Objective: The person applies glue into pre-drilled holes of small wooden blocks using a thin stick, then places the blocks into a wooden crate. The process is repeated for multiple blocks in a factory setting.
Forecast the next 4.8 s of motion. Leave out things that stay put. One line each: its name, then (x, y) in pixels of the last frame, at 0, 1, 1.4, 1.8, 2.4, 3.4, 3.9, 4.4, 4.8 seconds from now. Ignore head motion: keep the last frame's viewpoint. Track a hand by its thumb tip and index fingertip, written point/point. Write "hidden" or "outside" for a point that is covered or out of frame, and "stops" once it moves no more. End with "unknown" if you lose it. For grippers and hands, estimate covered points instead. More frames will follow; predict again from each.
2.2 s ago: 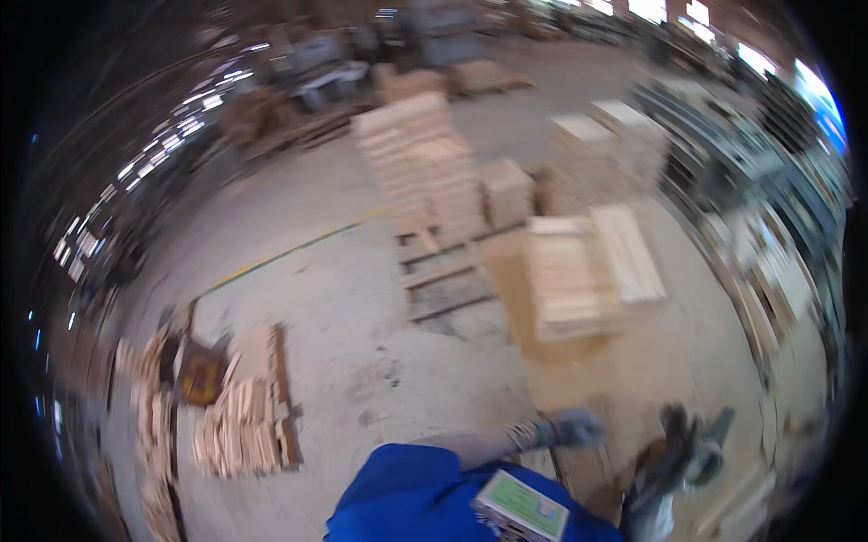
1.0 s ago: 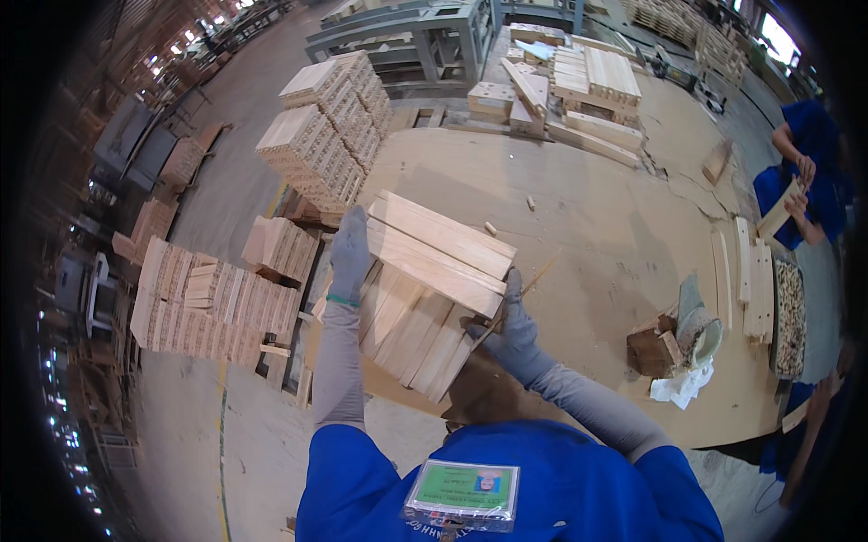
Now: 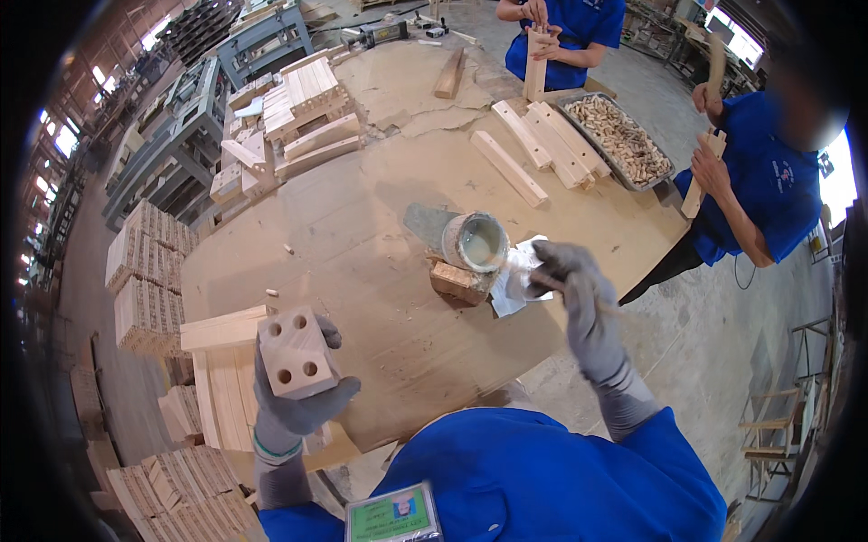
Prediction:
thin wooden glue stick: (576, 293) (549, 294) (559, 279) (547, 282) (544, 236) (539, 232) (553, 233) (538, 243) (544, 221)
wooden block with drilled holes: (297, 355) (417, 357) (442, 355) (464, 351) (481, 349) (483, 349) (476, 347) (477, 342) (468, 335)
left hand: (354, 382)/(316, 331) (452, 379)/(407, 345) (470, 377)/(425, 341) (485, 375)/(447, 335) (494, 379)/(463, 332) (500, 376)/(467, 330) (495, 376)/(457, 329) (495, 374)/(461, 330) (486, 365)/(450, 327)
right hand: (552, 286)/(542, 252) (523, 289)/(528, 279) (539, 282)/(542, 273) (533, 286)/(536, 277) (511, 268)/(514, 262) (510, 254)/(502, 253) (528, 248)/(527, 244) (520, 277)/(515, 257) (543, 223)/(537, 214)

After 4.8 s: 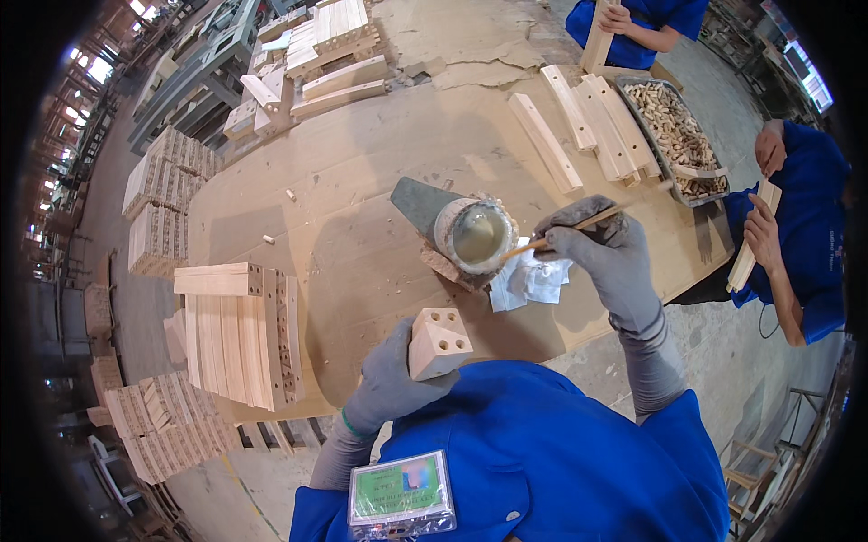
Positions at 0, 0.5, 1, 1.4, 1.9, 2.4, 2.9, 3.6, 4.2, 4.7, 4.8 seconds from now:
thin wooden glue stick: (559, 234) (542, 309) (538, 242) (536, 251) (537, 258) (549, 245) (393, 246) (599, 258) (558, 275) (537, 307) (542, 319)
wooden block with drilled holes: (438, 344) (423, 337) (432, 338) (430, 341) (435, 346) (421, 345) (382, 295) (328, 265) (415, 266) stops
left hand: (457, 372)/(429, 322) (443, 367)/(414, 319) (450, 369)/(423, 315) (448, 370)/(422, 318) (454, 375)/(428, 318) (443, 370)/(415, 320) (432, 339)/(457, 348) (378, 292)/(347, 243) (455, 266)/(446, 217) stops
right hand: (557, 237)/(553, 221) (517, 306)/(521, 296) (506, 262)/(511, 256) (500, 291)/(497, 271) (496, 301)/(496, 285) (513, 280)/(502, 265) (359, 261)/(365, 219) (561, 257)/(558, 214) (523, 273)/(532, 261) (512, 304)/(518, 292) (508, 312)/(519, 296)

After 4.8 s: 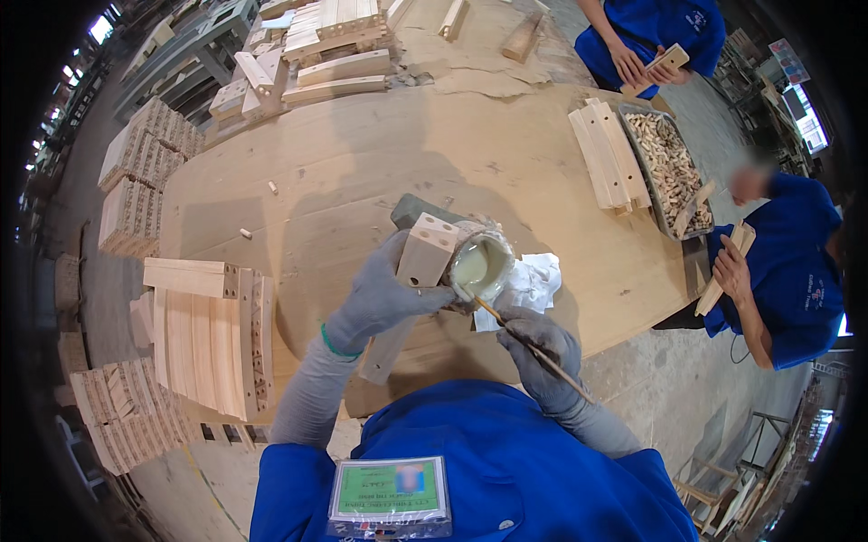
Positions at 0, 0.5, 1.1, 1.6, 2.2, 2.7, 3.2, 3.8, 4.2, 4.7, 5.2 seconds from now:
thin wooden glue stick: (534, 350) (589, 269) (540, 298) (541, 298) (540, 298) (519, 315) (539, 301) (552, 299) (528, 335) (556, 289) (544, 297)
wooden block with drilled holes: (411, 289) (403, 329) (423, 356) (432, 355) (441, 356) (441, 350) (436, 349) (396, 346) (398, 346) (420, 346) (422, 345)
left hand: (453, 294)/(439, 240) (419, 379)/(394, 308) (431, 420)/(417, 350) (434, 421)/(420, 352) (442, 421)/(430, 351) (444, 417)/(430, 347) (442, 408)/(428, 338) (421, 385)/(403, 324) (422, 382)/(403, 322) (437, 393)/(418, 326) (439, 400)/(419, 332)
right hand: (500, 340)/(514, 325) (555, 273)/(557, 266) (482, 337)/(491, 322) (499, 318)/(494, 295) (486, 323)/(486, 300) (483, 341)/(478, 320) (488, 344)/(496, 319) (525, 302)/(528, 293) (500, 337)/(514, 322) (520, 309)/(520, 286) (490, 329)/(497, 311)

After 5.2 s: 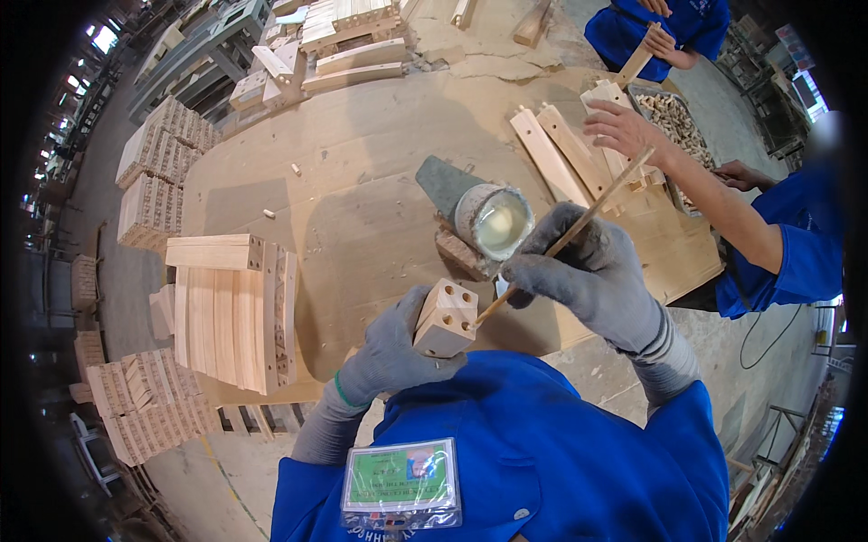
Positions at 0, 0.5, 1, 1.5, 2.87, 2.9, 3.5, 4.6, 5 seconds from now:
thin wooden glue stick: (564, 238) (588, 236) (590, 267) (610, 313) hidden hidden (573, 270) (554, 176) (565, 188)
wooden block with drilled holes: (445, 321) (395, 298) (320, 289) (344, 278) (601, 148) stops
wooden block with dowels: (547, 157) (547, 157) (547, 157) (547, 157) (549, 148) (553, 146) (580, 154) (540, 134) (510, 96)
wooden block with dowels: (575, 152) (575, 152) (575, 152) (575, 152) (575, 152) (575, 152) (575, 152) (556, 131) (523, 89)
left hand: (464, 362)/(443, 293) (425, 331)/(388, 272) (246, 253)/(263, 224) (268, 217)/(302, 210) (313, 286)/(294, 254) (306, 290)/(288, 259) (331, 285)/(310, 255) (345, 325)/(314, 303) (358, 331)/(319, 316)
right hand: (514, 270)/(520, 256) (564, 231)/(578, 228) (565, 260)/(570, 255) (566, 283)/(562, 233) (546, 176)/(541, 162) (554, 171)/(548, 159) (573, 247)/(595, 230) (539, 180)/(560, 156) (521, 133)/(536, 110)

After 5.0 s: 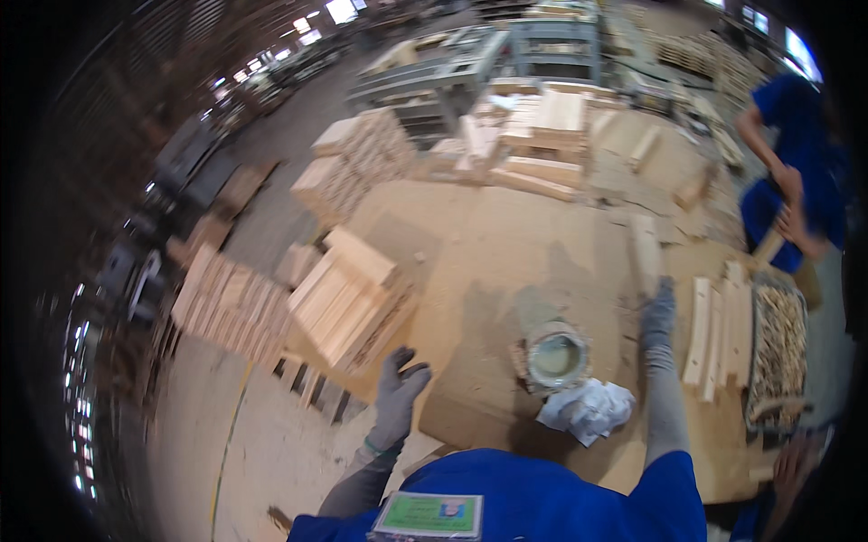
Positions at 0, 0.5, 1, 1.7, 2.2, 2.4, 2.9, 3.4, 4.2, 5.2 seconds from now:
thin wooden glue stick: (649, 357) (646, 381) (626, 478) (605, 396) (553, 437) (572, 438) (554, 439) (583, 389) stops
wooden block with drilled holes: (361, 255) (354, 266) (366, 245) (481, 347) (497, 350) (499, 349) (501, 348) (466, 383) (466, 413) (474, 414)
wooden block with dowels: (640, 255) (631, 272) (631, 272) (631, 272) (631, 272) (631, 272) (631, 272) hidden hidden hidden
wooden block with dowels: (652, 252) (640, 270) (640, 270) (640, 270) (640, 270) (640, 270) (640, 270) hidden hidden hidden
left hand: (422, 374)/(405, 350) (369, 283)/(383, 254) (380, 266)/(386, 232) (498, 364)/(526, 311) (520, 368)/(540, 324) (518, 369)/(540, 326) (515, 372)/(536, 327) (464, 417)/(486, 365) (460, 443)/(488, 390) (465, 446)/(491, 393)
right hand: (640, 293)/(660, 275) (650, 357)/(675, 338) (645, 447)/(678, 432) (582, 384)/(591, 377) (540, 421)/(550, 416) (555, 426)/(563, 421) (540, 417)/(551, 416) (564, 381)/(574, 379) (519, 386)/(533, 384) (532, 390)/(543, 381)

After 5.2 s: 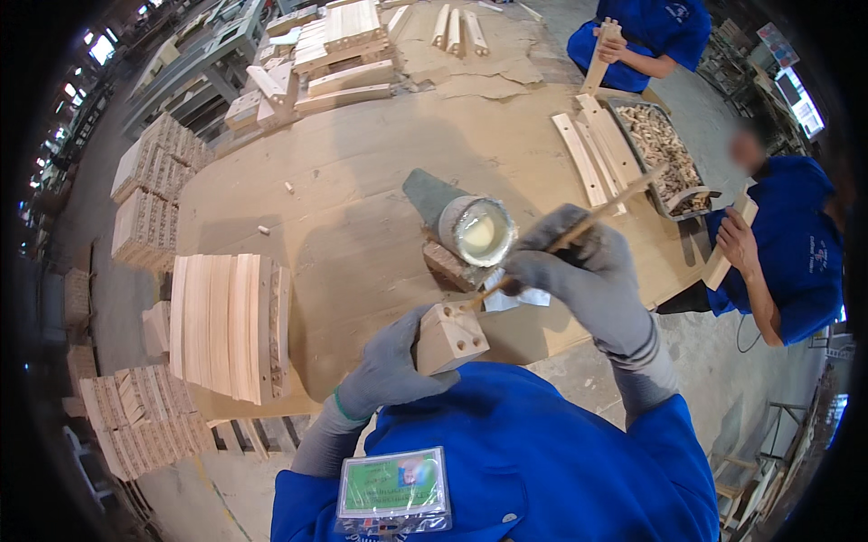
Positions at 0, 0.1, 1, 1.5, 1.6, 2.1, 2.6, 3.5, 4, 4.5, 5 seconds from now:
thin wooden glue stick: (567, 237) (572, 251) (558, 248) (544, 262) (545, 278) (539, 246) (540, 228) (532, 232) (528, 222) (537, 219) (533, 228)
wooden block with drilled holes: (449, 339) (452, 336) (447, 332) (419, 317) (415, 317) (427, 313) (435, 323) (437, 327) (438, 338) (437, 341) (443, 343)
left hand: (457, 379)/(438, 309) (456, 376)/(440, 304) (457, 370)/(438, 302) (435, 351)/(414, 294) (432, 350)/(411, 296) (442, 347)/(418, 289) (441, 361)/(423, 293) (451, 360)/(434, 304) (448, 374)/(428, 309) stops
right hand: (516, 266)/(519, 250) (528, 273)/(528, 255) (514, 288)/(516, 266) (517, 270)/(519, 258) (512, 280)/(515, 268) (551, 235)/(549, 235) (498, 266)/(505, 259) (490, 274)/(495, 271) (490, 253)/(495, 249) (496, 250)/(500, 246) (488, 267)/(488, 256)

